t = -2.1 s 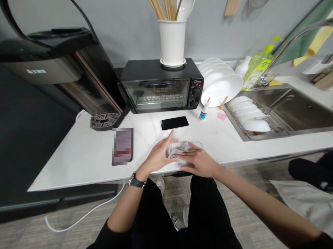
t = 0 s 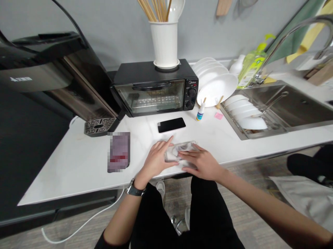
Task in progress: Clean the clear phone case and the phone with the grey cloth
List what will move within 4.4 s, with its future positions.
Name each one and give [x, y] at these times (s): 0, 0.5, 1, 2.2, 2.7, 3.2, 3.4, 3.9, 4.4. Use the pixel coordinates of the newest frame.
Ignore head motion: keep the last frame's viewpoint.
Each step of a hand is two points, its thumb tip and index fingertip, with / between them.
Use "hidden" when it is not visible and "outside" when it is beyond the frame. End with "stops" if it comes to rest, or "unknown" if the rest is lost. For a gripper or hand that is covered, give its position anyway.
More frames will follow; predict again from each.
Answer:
grey cloth: [183, 151] [187, 149] [180, 151] [192, 152] [195, 147] [191, 147] [177, 151] [182, 151] [182, 151]
right hand: [182, 170]/[177, 156] [187, 164]/[180, 152] [185, 163]/[178, 152] [191, 166]/[185, 155] [191, 160]/[187, 152] [190, 159]/[186, 151] [178, 168]/[172, 159] [182, 169]/[176, 158] [183, 170]/[178, 157]

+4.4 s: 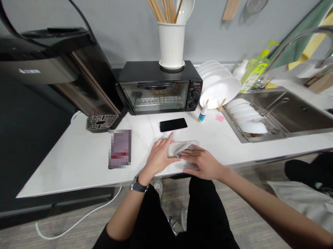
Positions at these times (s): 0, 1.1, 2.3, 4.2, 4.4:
clear phone case: [183, 149] [183, 149] [183, 147] [176, 144] [179, 143]
grey cloth: [183, 151] [178, 150] [176, 148] [171, 146] [178, 148]
left hand: [180, 159]/[174, 133] [179, 158]/[174, 132] [179, 157]/[174, 133] [168, 152]/[168, 160] [172, 150]/[173, 157]
right hand: [184, 170]/[179, 157] [181, 167]/[174, 157] [174, 162]/[170, 152] [160, 177]/[161, 151] [176, 160]/[178, 138]

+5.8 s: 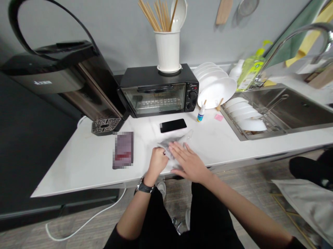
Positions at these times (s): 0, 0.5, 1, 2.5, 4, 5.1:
grey cloth: [172, 149] [173, 149] [176, 148] [182, 143] [172, 146] [176, 144]
left hand: [171, 150]/[172, 157] [171, 149]/[172, 153] [171, 150]/[172, 157] [172, 148]/[174, 150] [171, 150]/[171, 157] [172, 149]/[173, 155]
right hand: [171, 172]/[170, 147] [173, 167]/[171, 145] [173, 165]/[173, 142] [178, 152]/[183, 132] [165, 146]/[167, 141] [172, 139]/[171, 141]

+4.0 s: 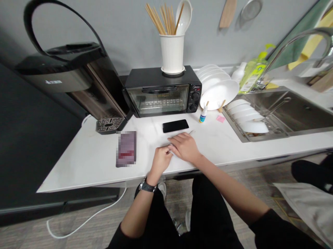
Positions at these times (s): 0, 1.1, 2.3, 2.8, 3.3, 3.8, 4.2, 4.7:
clear phone case: [180, 142] [183, 139] [185, 141] [177, 133] [174, 126] [178, 138] [177, 137] [176, 137]
grey cloth: [174, 146] [178, 144] [173, 147] [180, 135] [178, 125] [179, 128] [182, 127] [181, 126]
left hand: [172, 150]/[173, 157] [174, 149]/[175, 155] [176, 151]/[175, 151] [180, 119]/[180, 119] [183, 134]/[181, 130] [180, 133]/[181, 131] [181, 123]/[186, 136] [170, 117]/[190, 130]
right hand: [168, 145]/[169, 141] [174, 139]/[173, 141] [175, 153]/[164, 140] [181, 126]/[184, 136] [178, 118]/[172, 110] [178, 121]/[171, 113] [181, 118]/[177, 118] [180, 119]/[178, 122]

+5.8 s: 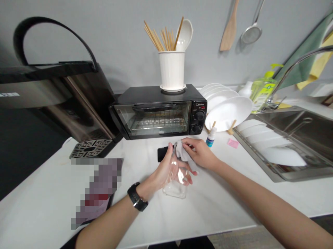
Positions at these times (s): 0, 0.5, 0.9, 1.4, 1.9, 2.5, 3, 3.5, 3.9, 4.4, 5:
left hand: [169, 143]/[192, 165] [170, 143]/[194, 177] [169, 143]/[193, 167] [165, 141]/[190, 149] [169, 144]/[195, 178] [168, 143]/[195, 171] [167, 143]/[195, 166] [167, 143]/[195, 161] [167, 142]/[193, 154] stops
right hand: [182, 144]/[180, 148] [182, 145]/[177, 146] [183, 144]/[177, 145] [182, 143]/[180, 142] [180, 145]/[185, 152] [181, 145]/[179, 150] [180, 145]/[186, 155] [180, 149]/[180, 150] [179, 148]/[176, 145] [181, 144]/[181, 146] [181, 145]/[178, 148]

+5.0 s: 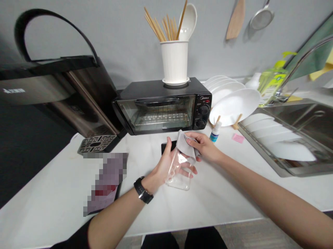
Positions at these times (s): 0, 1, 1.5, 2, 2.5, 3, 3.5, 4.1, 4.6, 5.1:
clear phone case: [182, 164] [175, 133] [175, 157] [183, 162] [184, 164] [185, 166] [173, 163] [178, 166] [183, 174] [180, 169]
grey cloth: [186, 146] [191, 139] [183, 162] [186, 157] [188, 152] [188, 155] [179, 159] [182, 158] [183, 155] [182, 153]
left hand: [169, 137]/[196, 148] [174, 139]/[185, 144] [168, 137]/[173, 131] [172, 142]/[176, 134] [179, 146]/[179, 136] [179, 145]/[182, 139] [157, 139]/[169, 135] [165, 137]/[178, 139] [174, 141]/[187, 143] [167, 138]/[178, 144]
right hand: [185, 140]/[182, 143] [191, 132]/[192, 137] [178, 148]/[186, 158] [181, 143]/[185, 156] [180, 144]/[184, 155] [180, 144]/[180, 153] [176, 160]/[175, 162] [176, 151]/[182, 159] [178, 147]/[177, 156] [177, 151]/[181, 158]

